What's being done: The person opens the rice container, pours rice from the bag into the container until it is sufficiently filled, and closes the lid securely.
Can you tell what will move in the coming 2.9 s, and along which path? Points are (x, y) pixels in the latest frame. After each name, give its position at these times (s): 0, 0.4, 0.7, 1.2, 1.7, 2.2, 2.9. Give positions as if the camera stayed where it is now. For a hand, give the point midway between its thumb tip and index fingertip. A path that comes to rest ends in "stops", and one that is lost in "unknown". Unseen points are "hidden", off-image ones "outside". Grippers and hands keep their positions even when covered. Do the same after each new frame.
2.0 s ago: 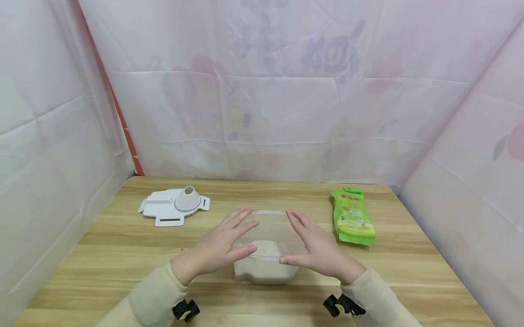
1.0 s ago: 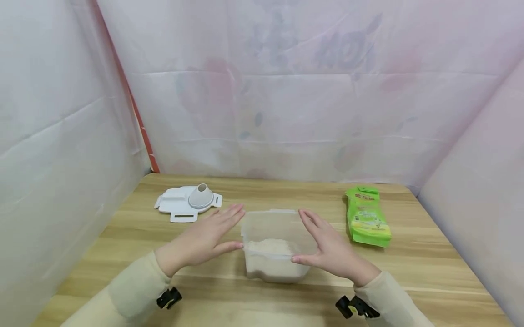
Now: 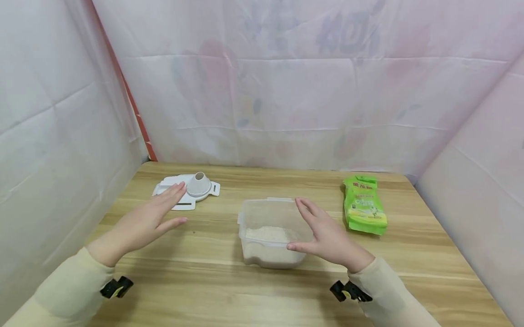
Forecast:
left hand: (192, 206) (184, 202) (186, 199) (189, 192) (194, 188) (191, 186) (185, 187)

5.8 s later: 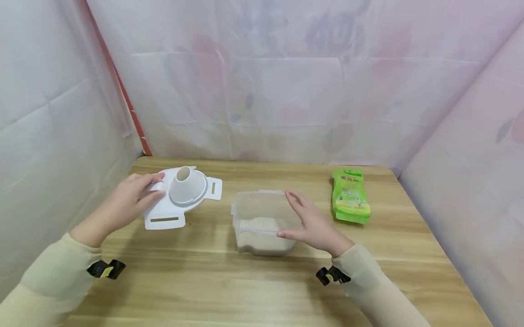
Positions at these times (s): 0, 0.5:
white lid with measuring cup: (177, 194) (190, 197)
left hand: (167, 189) (182, 193)

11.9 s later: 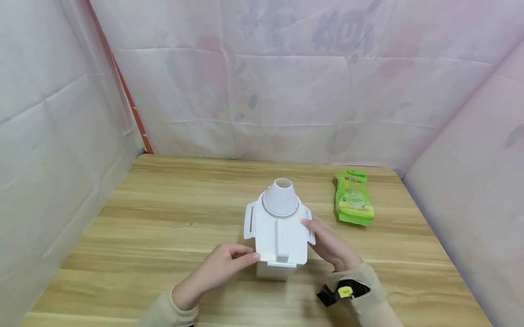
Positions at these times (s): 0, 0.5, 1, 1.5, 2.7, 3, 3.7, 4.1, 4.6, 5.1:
white lid with measuring cup: (280, 225) (279, 225) (280, 225) (280, 224) (280, 224) (280, 225) (281, 224) (280, 224) (280, 224) (280, 215)
left hand: (266, 260) (257, 229) (267, 232) (265, 233) (266, 235) (266, 234) (267, 235) (266, 235) (271, 238) (272, 230)
right hand: (305, 220) (314, 229) (310, 227) (310, 226) unknown

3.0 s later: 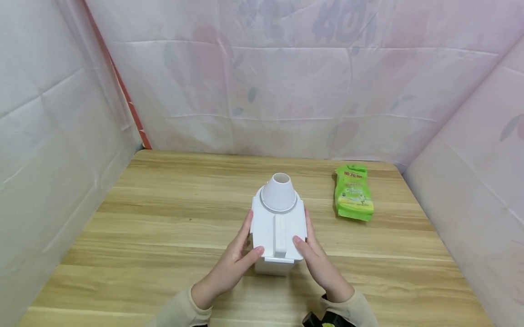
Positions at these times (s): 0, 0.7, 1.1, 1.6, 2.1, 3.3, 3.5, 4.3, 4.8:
clear plastic rice container: (273, 263) (273, 263) (273, 263) (273, 263) (274, 253) (272, 236) (272, 233) (272, 224) (272, 218)
white lid with measuring cup: (278, 221) (279, 220) (278, 220) (278, 220) (278, 211) (277, 195) (277, 194) (277, 185) (277, 181)
left hand: (264, 230) (265, 231) (263, 231) (269, 235) (270, 226) (269, 211) (269, 209) (268, 199) (269, 194)
right hand: (309, 222) (312, 222) (311, 222) (301, 230) (300, 222) (298, 209) (298, 207) (297, 198) (297, 194)

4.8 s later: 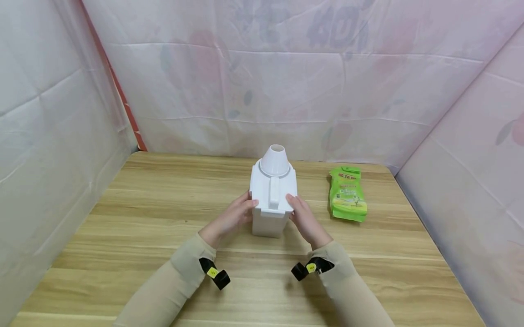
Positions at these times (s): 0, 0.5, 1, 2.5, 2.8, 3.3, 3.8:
clear plastic rice container: (269, 219) (269, 215) (269, 210) (270, 199) (270, 197) (270, 195) (270, 193)
white lid with measuring cup: (273, 182) (274, 178) (273, 173) (273, 164) (273, 163) (273, 161) (273, 158)
left hand: (265, 195) (265, 192) (266, 186) (267, 177) (267, 175) (267, 173) unknown
right hand: (293, 195) (293, 190) (292, 186) (294, 174) (294, 172) (294, 170) (295, 167)

